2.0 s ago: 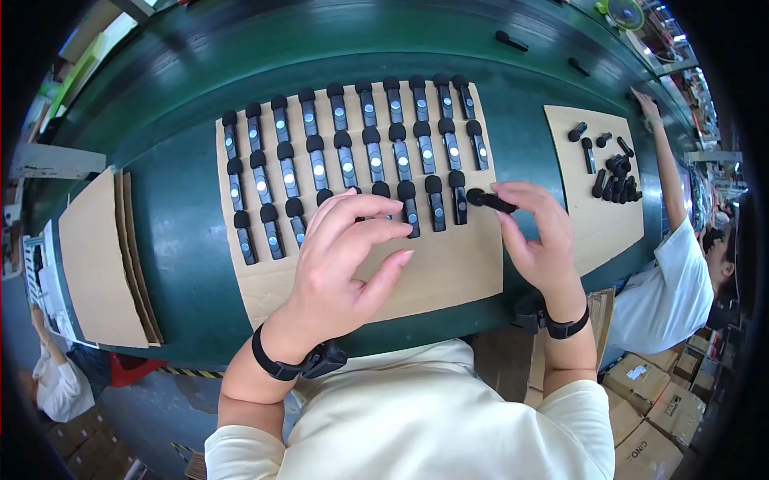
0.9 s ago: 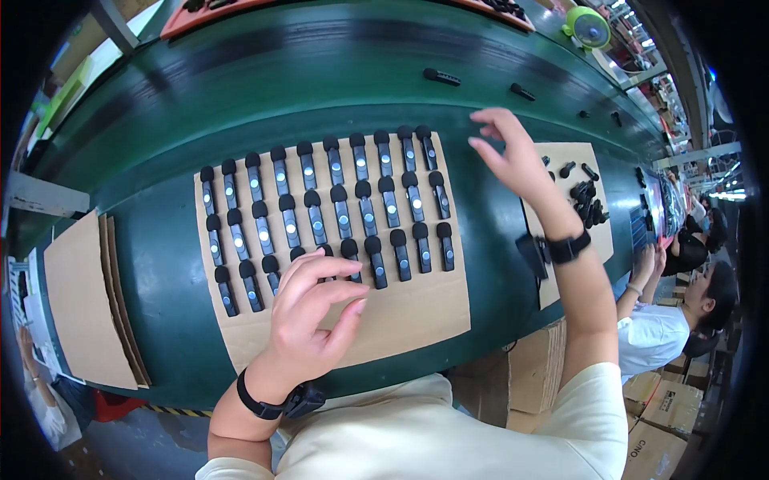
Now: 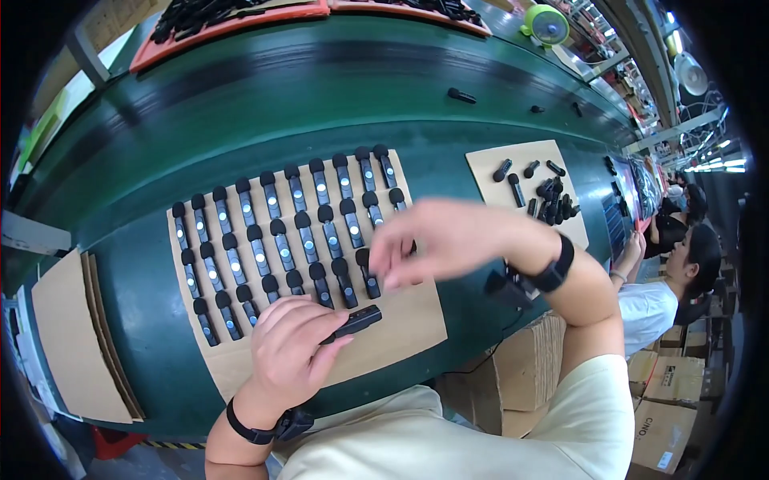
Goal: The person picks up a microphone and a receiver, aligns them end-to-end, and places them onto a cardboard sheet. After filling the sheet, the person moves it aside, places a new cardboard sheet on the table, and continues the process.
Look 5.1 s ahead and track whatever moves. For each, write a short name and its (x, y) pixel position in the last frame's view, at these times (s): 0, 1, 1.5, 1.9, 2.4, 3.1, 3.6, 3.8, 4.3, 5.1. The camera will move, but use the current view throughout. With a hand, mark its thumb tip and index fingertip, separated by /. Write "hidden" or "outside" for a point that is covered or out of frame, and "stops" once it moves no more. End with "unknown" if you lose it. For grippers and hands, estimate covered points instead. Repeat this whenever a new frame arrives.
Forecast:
black clip-on microphone: (351, 324) (275, 318) (301, 312) (310, 313) (303, 315) (338, 323) (323, 373) (242, 397) (226, 383) (223, 363)
black clip-on microphone: (461, 96) (379, 283) (377, 288) (380, 295) (378, 294) (360, 317) (350, 362) (280, 382) (255, 370) (249, 358)
left hand: (349, 337)/(342, 319) (310, 311)/(299, 281) (321, 320)/(316, 295) (321, 326)/(316, 302) (321, 326)/(319, 300) (334, 330)/(339, 309) (328, 372)/(336, 342) (262, 393)/(254, 376) (254, 404)/(253, 397) (240, 389)/(232, 379)
right hand: (396, 287)/(385, 275) (386, 295)/(390, 261) (382, 302)/(382, 277) (383, 309)/(380, 285) (387, 308)/(383, 282) (369, 320)/(357, 301) (359, 359)/(349, 345) (309, 381)/(295, 371) (287, 388)/(269, 386) (301, 361)/(277, 346)

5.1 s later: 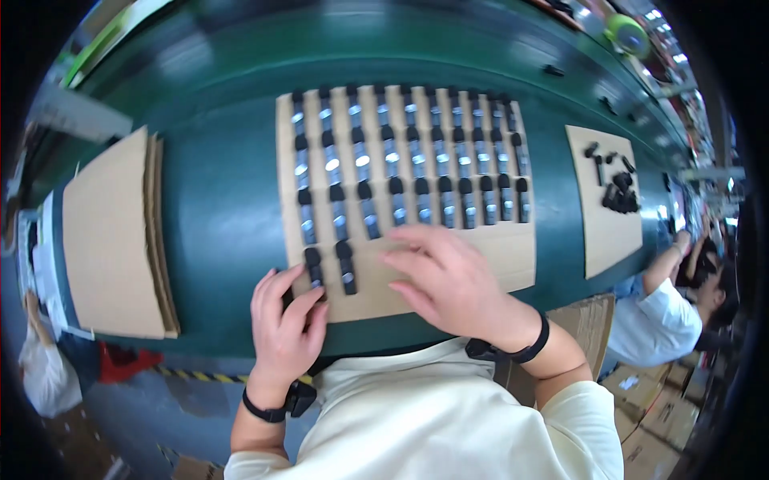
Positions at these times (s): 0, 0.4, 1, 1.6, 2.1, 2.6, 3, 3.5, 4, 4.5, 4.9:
black clip-on microphone: (554, 70) (554, 70) (540, 65) (469, 270) (457, 280) (429, 280) (383, 275) (384, 266) stops
black clip-on microphone: (591, 149) (591, 149) (591, 149) (591, 149) (591, 149) (591, 149) (591, 149) (591, 149) (594, 151) (512, 177) (446, 278)
left hand: (317, 305)/(316, 292) (321, 298)/(322, 285) (359, 284)/(365, 272) (437, 290)/(445, 258) (429, 290)/(437, 273) (395, 296)/(389, 273) (307, 284)/(299, 272) (294, 278)/(293, 268) (304, 287)/(302, 276) (388, 280)/(390, 255) (424, 294)/(431, 267)
right hand: (409, 277)/(395, 254) (554, 106)/(557, 89) (544, 79)/(543, 70) (469, 285)/(476, 254) (456, 288)/(464, 257) (430, 287)/(433, 270) (399, 310)/(387, 300) (399, 302)/(389, 281) (595, 157)/(597, 144) (532, 185)/(525, 164) (465, 290)/(463, 262)

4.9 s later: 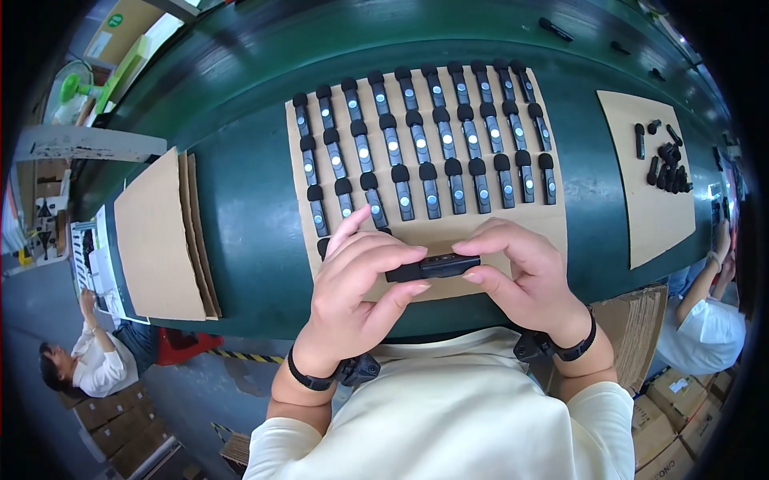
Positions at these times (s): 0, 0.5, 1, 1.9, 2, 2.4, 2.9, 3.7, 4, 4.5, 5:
black clip-on microphone: (433, 268) (426, 276) (430, 277) (417, 256) (418, 262) (418, 245) stops
black clip-on microphone: (555, 29) (555, 29) (555, 29) (555, 29) (555, 29) (555, 29) (555, 29) (424, 22) (452, 32) (427, 267) (413, 300)
black clip-on microphone: (620, 48) (620, 48) (620, 48) (620, 48) (620, 48) (620, 48) (620, 48) (545, 15) (597, 51) (540, 298) (499, 330)
left hand: (419, 283)/(419, 256) (425, 288)/(417, 259) (424, 288)/(422, 268) (383, 277)/(377, 266) (373, 274)/(369, 264) (372, 272)/(368, 264) (336, 74)/(334, 63) (410, 25)/(411, 12) (443, 42)/(438, 25) (427, 282)/(421, 256) (413, 310)/(403, 290)
right hand: (464, 280)/(459, 250) (455, 285)/(456, 256) (450, 282)/(454, 253) (441, 292)/(430, 280) (437, 298)/(427, 287) (436, 286)/(423, 274) (580, 128)/(573, 98) (545, 29)/(543, 20) (563, 85)/(560, 63) (512, 277)/(520, 251) (486, 299)/(493, 278)

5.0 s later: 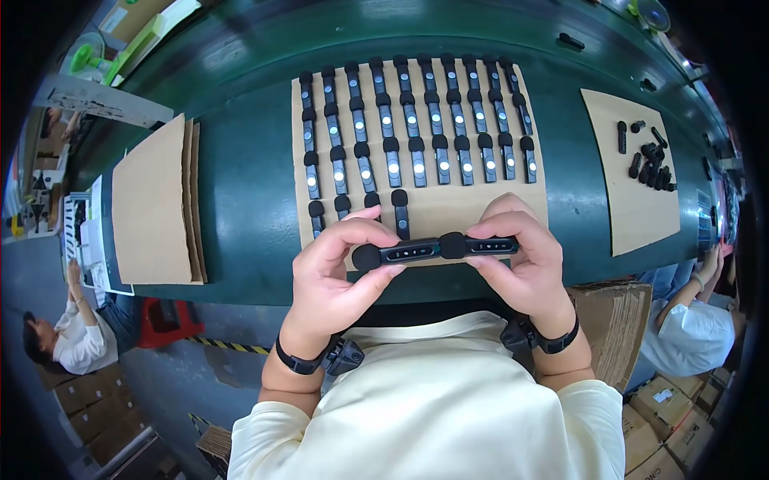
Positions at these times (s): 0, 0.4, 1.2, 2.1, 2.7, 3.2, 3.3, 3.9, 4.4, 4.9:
black clip-on microphone: (398, 253) (394, 240) (431, 239) (428, 217) (427, 207) stops
black clip-on microphone: (479, 246) (471, 228) (454, 233) (451, 224) (450, 207) stops
black clip-on microphone: hidden hidden (501, 11) (501, 11) (501, 11) (501, 11) (501, 11) outside (444, 167) (379, 90)
left hand: (397, 266)/(388, 241) (394, 255)/(386, 230) (418, 249)/(429, 226) (429, 259)/(439, 246) (427, 254)/(430, 242) (416, 248)/(420, 235) (403, 242)/(405, 229) (359, 224)/(354, 213) (377, 186)/(361, 166) (430, 145)/(418, 126)
right hand: (469, 258)/(475, 234) (463, 249)/(468, 223) (464, 244)/(447, 214) (465, 252)/(461, 242) (464, 249)/(452, 230) (538, 80)/(531, 58) (522, 48)/(515, 29) (493, 23)/(484, 14) (515, 161)/(505, 130) (465, 143)/(457, 120)

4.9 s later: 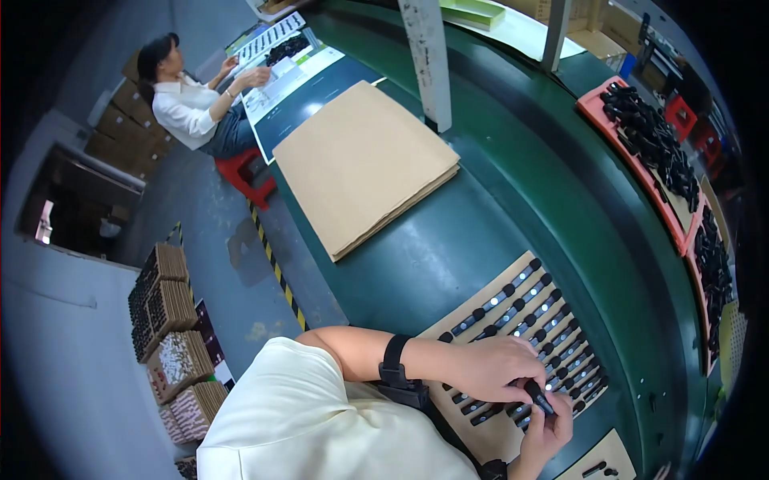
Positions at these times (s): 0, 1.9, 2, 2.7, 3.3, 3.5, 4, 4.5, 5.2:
black clip-on microphone: (540, 397) (493, 430) (492, 427) (498, 423) stops
black clip-on microphone: hidden (620, 419) (620, 419) (620, 419) (620, 419) (620, 419) (637, 357) (483, 436) (467, 433)
left hand: (523, 400)/(532, 388) (447, 378)/(455, 379) (447, 376)/(455, 376) (450, 455)/(460, 458) (442, 440)/(453, 441) (444, 408)/(451, 408) (449, 385)/(452, 385) (462, 420)/(485, 413) (451, 421)/(469, 418)
right hand: (534, 406)/(546, 395) (479, 443)/(486, 441) (476, 441)/(481, 439) (481, 448)/(489, 430) (566, 432)/(547, 421) (627, 374)/(629, 371) (635, 355)/(642, 348) (476, 441)/(491, 432) (457, 436)/(480, 430)

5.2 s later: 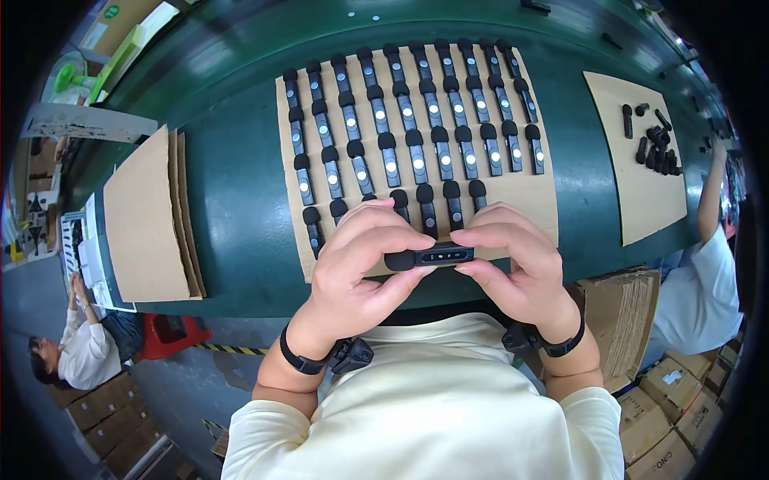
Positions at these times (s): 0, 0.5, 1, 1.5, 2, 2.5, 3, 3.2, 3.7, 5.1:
black clip-on microphone: (429, 257) (444, 256) (516, 220) (507, 218) (505, 203) (505, 203) (505, 203) (505, 203) (505, 203) hidden
black clip-on microphone: hidden hidden hidden outside outside outside outside (430, 1) (498, 18) (349, 231)
black clip-on microphone: (612, 41) (612, 41) (612, 41) (612, 41) (612, 41) (612, 41) (559, 14) (557, 8) (620, 35) (372, 218)
left hand: (425, 268)/(426, 241) (427, 266)/(428, 243) (429, 263)/(429, 243) (429, 261)/(431, 242) (447, 246)/(457, 222) outside outside (422, 6)/outside (492, 29)/(479, 10) (335, 255)/(320, 225)
right hand: (456, 272)/(457, 232) (453, 264)/(455, 238) (515, 232)/(517, 210) (515, 251)/(511, 241) (516, 238)/(512, 215) (589, 76)/(585, 54) (552, 28)/(554, 18) (548, 25)/(550, 18) (570, 70)/(565, 51) (460, 218)/(460, 188)

